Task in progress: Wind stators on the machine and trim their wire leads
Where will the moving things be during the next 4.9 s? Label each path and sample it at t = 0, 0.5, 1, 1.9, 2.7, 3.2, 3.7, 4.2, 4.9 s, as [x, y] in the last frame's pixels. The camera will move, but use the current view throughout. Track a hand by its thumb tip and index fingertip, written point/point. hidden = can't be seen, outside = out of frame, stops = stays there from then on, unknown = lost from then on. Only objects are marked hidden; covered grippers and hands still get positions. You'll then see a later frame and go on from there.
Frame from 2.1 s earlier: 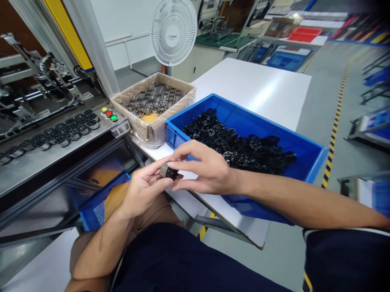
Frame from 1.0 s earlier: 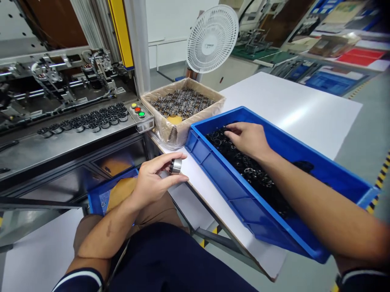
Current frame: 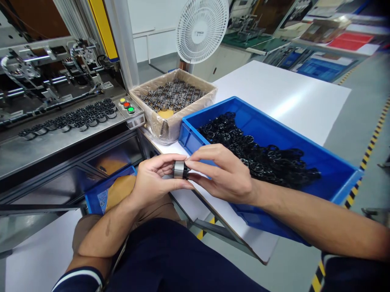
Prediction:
steel stator core: [179, 170] [178, 170] [183, 173] [42, 135] [38, 135] hidden hidden hidden hidden
black plastic insulator cap: [174, 170] [173, 170] [180, 177] hidden hidden hidden hidden hidden hidden
steel stator core: hidden hidden hidden hidden hidden [169, 127] [182, 161] [184, 165] [184, 166]
black plastic insulator cap: hidden hidden hidden hidden hidden [208, 133] [194, 166] stops
left hand: [196, 191]/[187, 160] [193, 190]/[189, 161] [186, 185]/[195, 155] [56, 130]/[56, 137] [164, 107]/[159, 102] [173, 125]/[168, 128] [192, 179]/[189, 150] [196, 183]/[190, 154] [195, 184]/[191, 155]
right hand: [191, 175]/[185, 170] [188, 179]/[181, 171] [187, 175]/[182, 162] [202, 153]/[195, 142] [212, 146]/[207, 147] [208, 138]/[213, 138] [189, 172]/[195, 158] [192, 172]/[192, 161] [194, 177]/[192, 162]

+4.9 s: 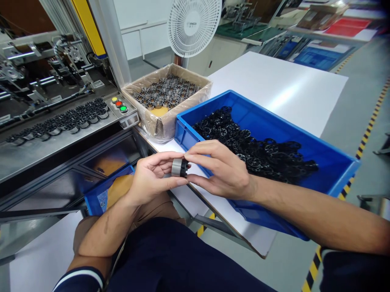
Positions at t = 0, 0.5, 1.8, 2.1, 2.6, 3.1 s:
steel stator core: [177, 167] [177, 168] [179, 167] [166, 158] [156, 164] [175, 167]
black plastic insulator cap: [184, 168] [184, 169] [184, 171] [168, 161] [152, 165] [170, 167]
black plastic insulator cap: hidden hidden hidden hidden [216, 130] [184, 170]
left hand: [188, 185]/[184, 156] [189, 188]/[185, 158] [182, 176]/[187, 153] [165, 157]/[170, 149] [166, 172]/[165, 155] [190, 189]/[186, 154]
right hand: [187, 178]/[183, 164] [185, 180]/[183, 164] [191, 158]/[192, 140] [223, 128]/[220, 127] [214, 132]/[216, 133] [190, 166]/[183, 163]

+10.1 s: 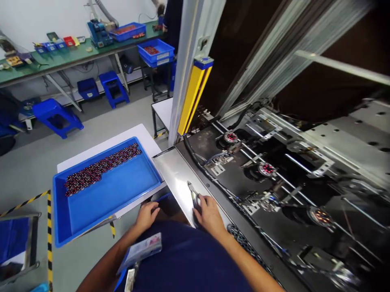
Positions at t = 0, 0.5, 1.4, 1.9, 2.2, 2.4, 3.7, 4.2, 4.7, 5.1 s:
black and green wire cutters: [195, 198] [194, 185] [214, 130] [215, 132] [214, 127] [247, 151] [278, 206] [319, 222] [329, 223] outside
left hand: [160, 209]/[159, 204] [179, 190]/[179, 186] [191, 193]/[191, 188] [191, 194]/[191, 188] [190, 192]/[189, 187] [190, 191]/[190, 185] [191, 187]/[190, 181] [193, 186]/[191, 182] [193, 186]/[191, 182] [197, 187]/[193, 182]
right hand: [195, 208]/[197, 195] [196, 181]/[192, 188] [219, 125]/[216, 127] [218, 125]/[216, 127] [221, 125]/[216, 127] [260, 151]/[245, 148] [302, 222]/[279, 211] [343, 228]/[319, 220] [344, 229]/[322, 226] outside

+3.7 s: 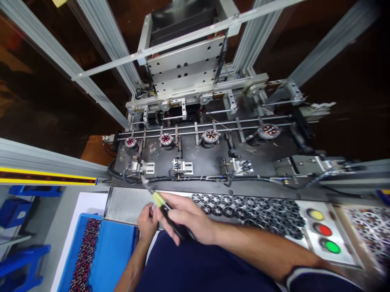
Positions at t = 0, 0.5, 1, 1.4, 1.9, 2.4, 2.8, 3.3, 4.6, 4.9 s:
black and green wire cutters: [160, 202] [202, 156] [203, 157] [265, 162] [269, 154] [272, 162] [175, 200] [178, 196] [185, 204] [185, 204]
left hand: [155, 208]/[151, 204] [155, 206]/[152, 203] [155, 206]/[151, 204] [155, 205]/[152, 203] [155, 205]/[152, 203] [155, 206]/[153, 203] [164, 211]/[166, 213] [173, 219]/[171, 214] [133, 149]/[133, 142] [133, 148]/[134, 142]
right hand: [164, 212]/[158, 211] [210, 155]/[206, 158] [208, 159]/[206, 163] [294, 166]/[269, 160] [288, 152]/[273, 151] [298, 165]/[278, 160] [177, 221]/[172, 212] [178, 229]/[175, 211] [169, 148]/[166, 146] [169, 147]/[166, 145]

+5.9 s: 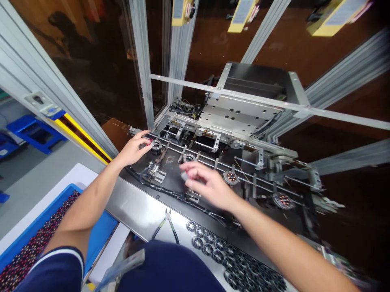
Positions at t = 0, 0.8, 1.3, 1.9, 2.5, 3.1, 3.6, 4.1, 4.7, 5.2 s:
red wire-wound stator: [149, 142] [133, 201] stops
red wire-wound stator: [188, 174] [142, 206] stops
copper wire-wound stator: [231, 177] [231, 177] [231, 177] [231, 171] [258, 176] [266, 215] [218, 230] [128, 221] stops
copper wire-wound stator: [283, 200] [283, 200] [283, 200] [284, 195] [283, 194] [288, 197] [293, 214] [142, 228] [142, 226] hidden
unwound stator with black caps: [191, 225] [191, 225] [191, 225] [191, 225] [191, 225] [191, 225] [191, 225] [191, 225] [190, 226] [177, 228]
left hand: [150, 147]/[151, 146] [139, 205]/[140, 196] [228, 174]/[232, 166] [230, 178]/[234, 172] [258, 183]/[260, 181] [249, 222]/[273, 214] [210, 236]/[215, 226] [132, 222]/[130, 213] [132, 236]/[127, 224] [154, 247]/[151, 228]
right hand: [186, 181]/[187, 183] [155, 237]/[153, 225] [295, 203]/[291, 198] [278, 198]/[278, 193] [278, 195]/[277, 190] [285, 201]/[279, 198] [287, 219]/[279, 213] [143, 229]/[140, 229] [189, 234]/[186, 230] [175, 233]/[173, 227]

